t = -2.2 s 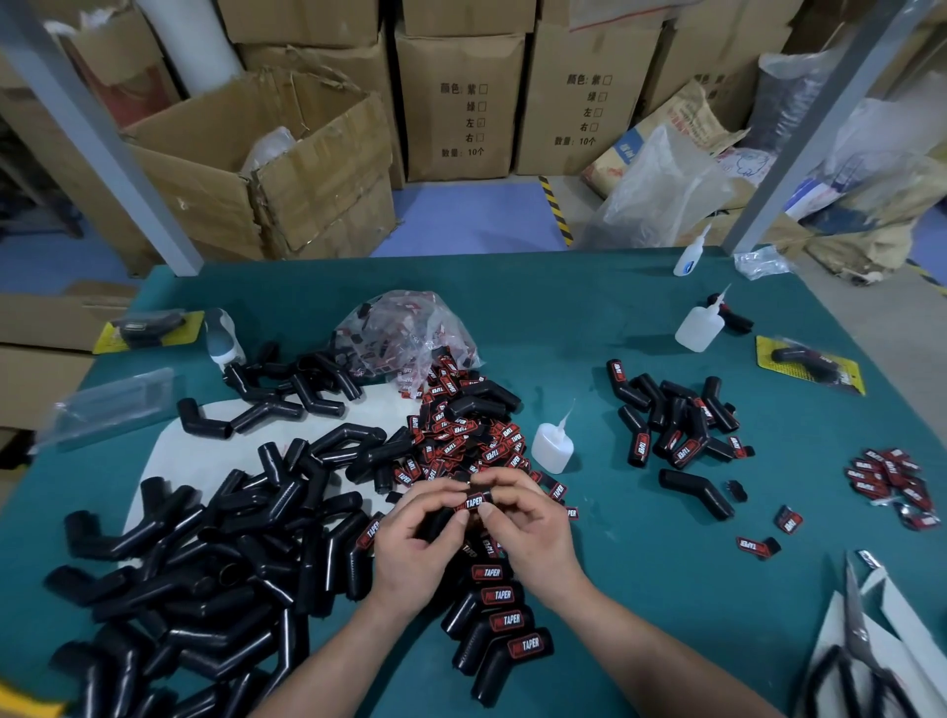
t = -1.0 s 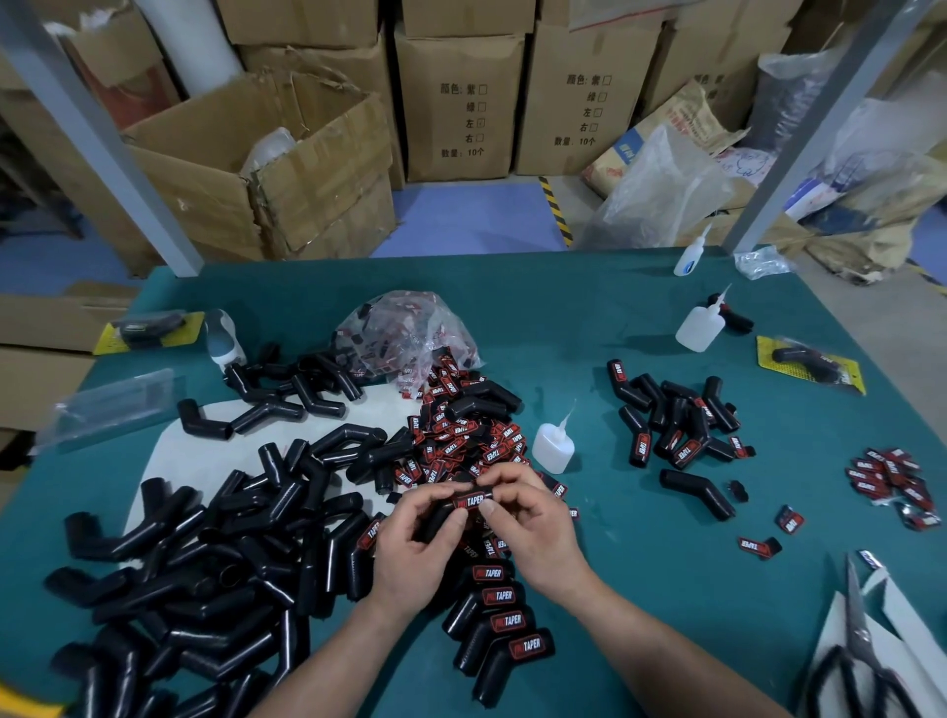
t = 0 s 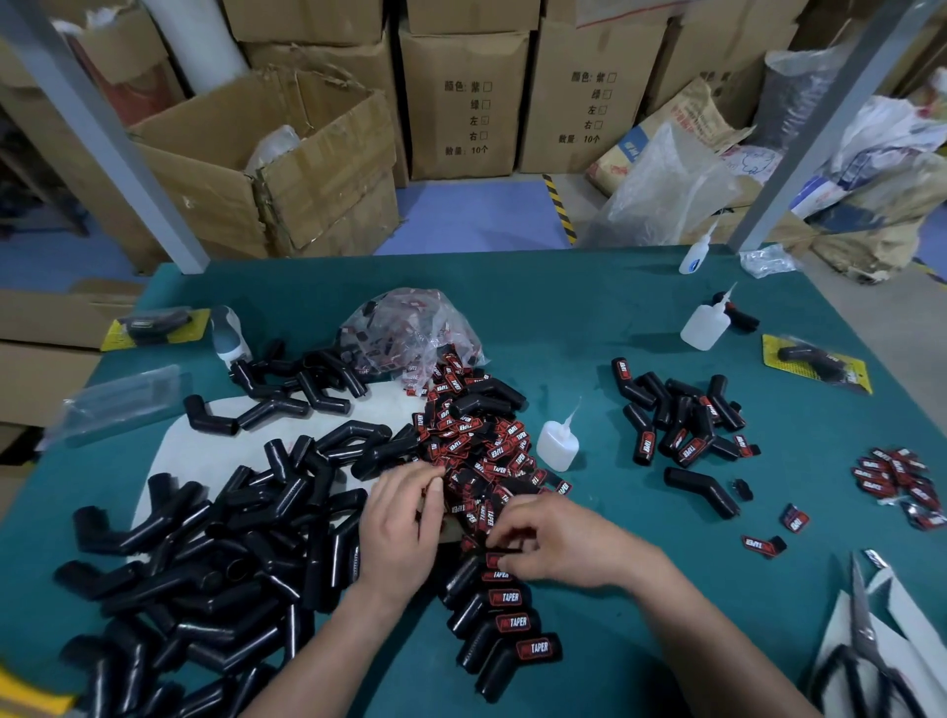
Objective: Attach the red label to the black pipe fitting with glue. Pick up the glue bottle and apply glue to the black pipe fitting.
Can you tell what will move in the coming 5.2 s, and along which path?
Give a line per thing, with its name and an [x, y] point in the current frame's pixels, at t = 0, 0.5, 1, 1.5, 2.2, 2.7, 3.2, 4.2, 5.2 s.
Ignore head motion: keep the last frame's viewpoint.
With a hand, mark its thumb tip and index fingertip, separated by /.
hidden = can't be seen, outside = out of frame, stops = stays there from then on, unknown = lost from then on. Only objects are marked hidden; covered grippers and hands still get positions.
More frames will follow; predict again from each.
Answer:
black pipe fitting with red label: [482, 564] [482, 586] stops
white glue bottle with needle nozzle: [558, 446] [558, 446] [558, 446] [548, 449] [557, 444] [550, 446] [544, 455] [537, 454] [546, 470]
black pipe fitting: hidden [447, 475] [456, 492] [452, 491] [456, 446] [473, 420] stops
black pipe fitting: hidden hidden hidden hidden hidden [393, 442] [463, 487] hidden hidden
black pipe fitting: hidden hidden hidden hidden hidden hidden [353, 452] [366, 452] [480, 482]
left hand: [436, 480]/[439, 468] [442, 484]/[432, 455] [464, 498]/[457, 469] [463, 502]/[454, 476] [450, 462]/[446, 453] [404, 444]/[380, 439] [459, 487]/[471, 465] [374, 471]/[362, 437] [456, 502]/[474, 488]
right hand: [499, 561]/[487, 546] [491, 493]/[485, 464] [523, 479]/[522, 458] [534, 456]/[542, 443] [542, 449]/[552, 439] [537, 452]/[544, 437] [531, 465]/[550, 443] [522, 464]/[534, 446] [505, 481]/[526, 456]

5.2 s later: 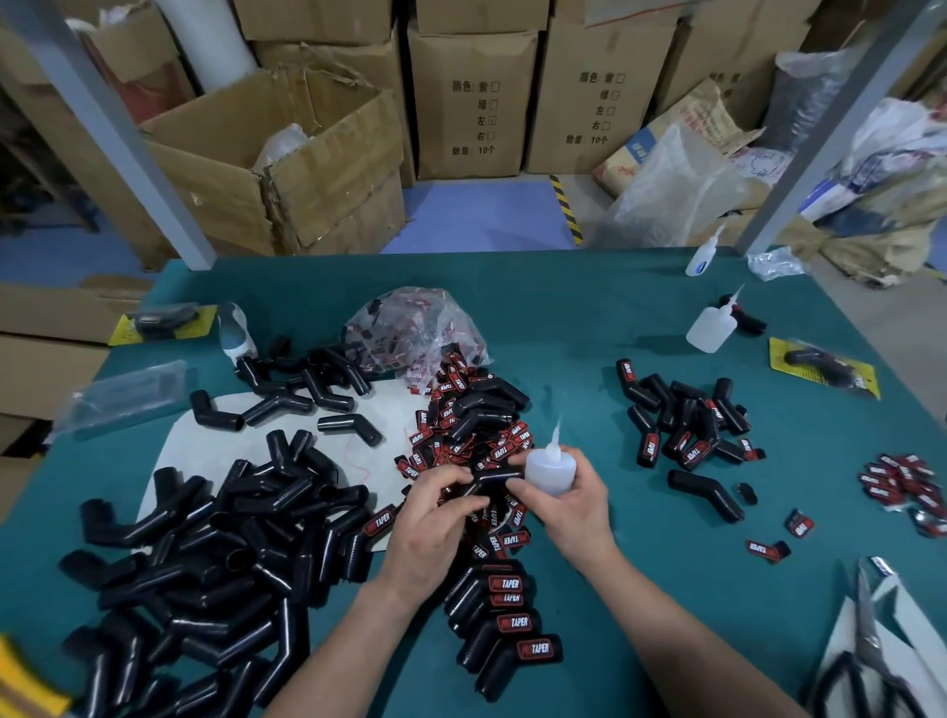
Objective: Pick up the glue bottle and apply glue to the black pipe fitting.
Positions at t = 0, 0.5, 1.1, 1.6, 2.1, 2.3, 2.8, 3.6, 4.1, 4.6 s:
white glue bottle with needle nozzle: [549, 471] [544, 480] [535, 484] [539, 452] [585, 444] [590, 454] stops
black pipe fitting: [482, 481] [471, 490] [463, 491] [455, 474] stops
left hand: [458, 501]/[477, 487] [479, 503]/[473, 472] [471, 489]/[479, 475] [461, 484]/[455, 453] [462, 486]/[456, 455] [462, 486]/[457, 454] [462, 491]/[457, 461] stops
right hand: [508, 481]/[529, 456] [501, 492]/[519, 470] [496, 490]/[505, 471] [531, 468]/[541, 445] [590, 435]/[582, 441] [590, 447]/[596, 451] [587, 450]/[599, 453] stops

